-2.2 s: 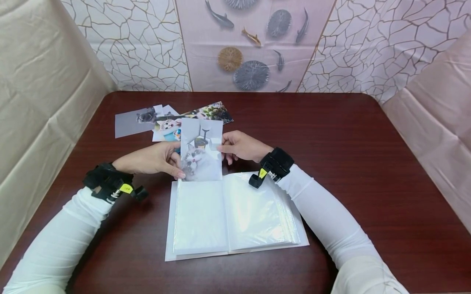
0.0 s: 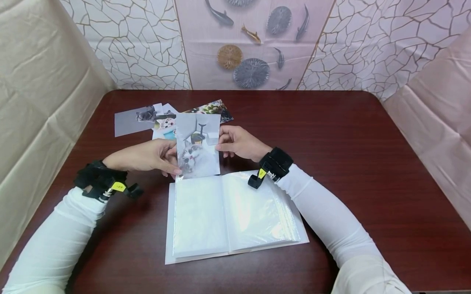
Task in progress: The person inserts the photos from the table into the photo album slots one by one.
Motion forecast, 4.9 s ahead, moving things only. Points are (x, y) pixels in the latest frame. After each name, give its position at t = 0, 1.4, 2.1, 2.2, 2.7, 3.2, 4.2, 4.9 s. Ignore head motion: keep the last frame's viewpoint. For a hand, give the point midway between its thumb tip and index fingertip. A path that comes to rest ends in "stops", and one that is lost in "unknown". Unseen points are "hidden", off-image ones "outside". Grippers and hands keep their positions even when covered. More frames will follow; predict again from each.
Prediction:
pale gray cat photo: (198, 145) (195, 148) (195, 148) (195, 148) (196, 147) (195, 148) (197, 152) (198, 158)
left hand: (182, 166) (190, 155) (191, 155) (191, 156) (191, 155) (190, 158) (190, 160) (195, 139)
right hand: (223, 146) (220, 159) (220, 160) (220, 160) (221, 161) (221, 162) (216, 134) (215, 138)

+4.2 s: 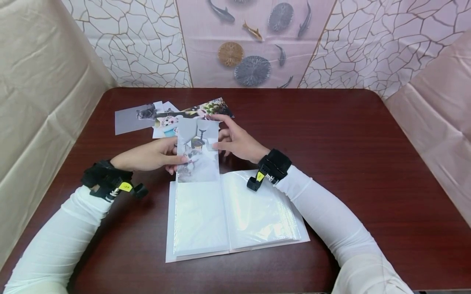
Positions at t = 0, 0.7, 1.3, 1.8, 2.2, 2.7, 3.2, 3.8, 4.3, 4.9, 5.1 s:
pale gray cat photo: (198, 150) (199, 157) (199, 158) (198, 160) (198, 162) (200, 165) (199, 165) (200, 168) (199, 171) (199, 174) (199, 175)
left hand: (191, 159) (195, 137) (196, 140) (196, 141) (196, 143) (196, 144) (196, 144) (197, 146) (196, 148) stops
right hand: (217, 133) (216, 136) (216, 137) (216, 138) (217, 139) (216, 141) (216, 142) (216, 143) (216, 145) stops

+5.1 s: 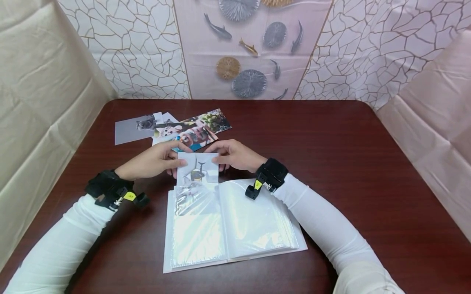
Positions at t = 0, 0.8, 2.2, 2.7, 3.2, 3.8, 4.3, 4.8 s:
pale gray cat photo: (197, 183) (197, 186) (198, 201) (198, 207) (198, 212) (199, 221) stops
left hand: (194, 159) (194, 161) (196, 170) (197, 175) (198, 177) (197, 175) (198, 175) (191, 158)
right hand: (214, 157) (214, 159) (214, 169) (214, 175) (213, 181) (213, 184) (215, 184) (230, 183)

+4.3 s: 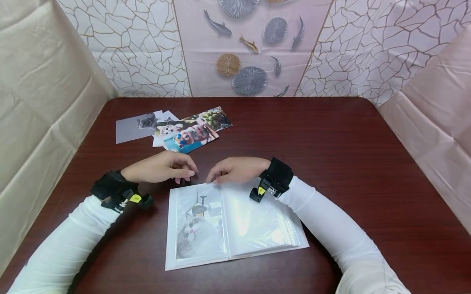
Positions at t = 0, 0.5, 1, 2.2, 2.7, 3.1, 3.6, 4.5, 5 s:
photo of hamster in sunglasses: (189, 136) (189, 136) (189, 138) (189, 136) (195, 129) (211, 134) (216, 140) (221, 147) (220, 146)
left hand: (199, 173) (191, 156) (183, 140) (179, 131) (184, 122) (197, 126) (201, 127) (205, 136) (207, 128)
right hand: (216, 182) (231, 181) (241, 180) (258, 178) (258, 178) (259, 178) (254, 177) (262, 175) (261, 174)

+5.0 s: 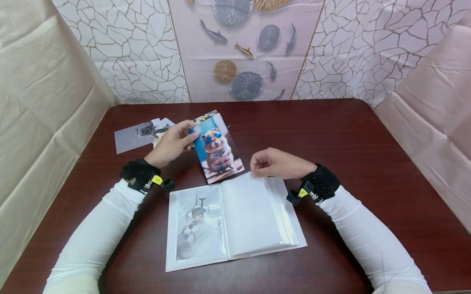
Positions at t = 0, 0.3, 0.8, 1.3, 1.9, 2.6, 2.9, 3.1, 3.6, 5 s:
photo of hamster in sunglasses: (217, 149) (222, 146) (227, 148) (230, 148) (233, 149) stops
left hand: (205, 131) (211, 126) (217, 127) (221, 131) (223, 137) (224, 142) (223, 145) (223, 143) (223, 144) (224, 154)
right hand: (257, 175) (256, 175) (257, 171) (255, 169) (256, 168) (254, 166) stops

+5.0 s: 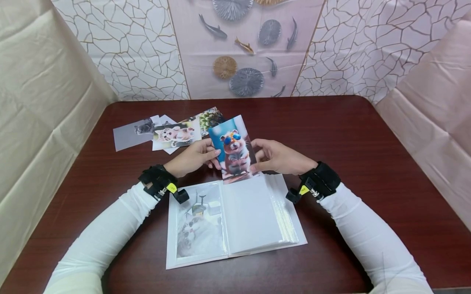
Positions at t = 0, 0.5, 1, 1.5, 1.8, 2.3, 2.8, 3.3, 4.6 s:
photo of hamster in sunglasses: (233, 149) (234, 150) (235, 150) (234, 153) (234, 154) (235, 156) (235, 159) (236, 161) (238, 172)
left hand: (224, 152) (223, 134) (224, 135) (224, 136) (224, 136) (224, 137) (224, 139) (224, 140) (226, 148)

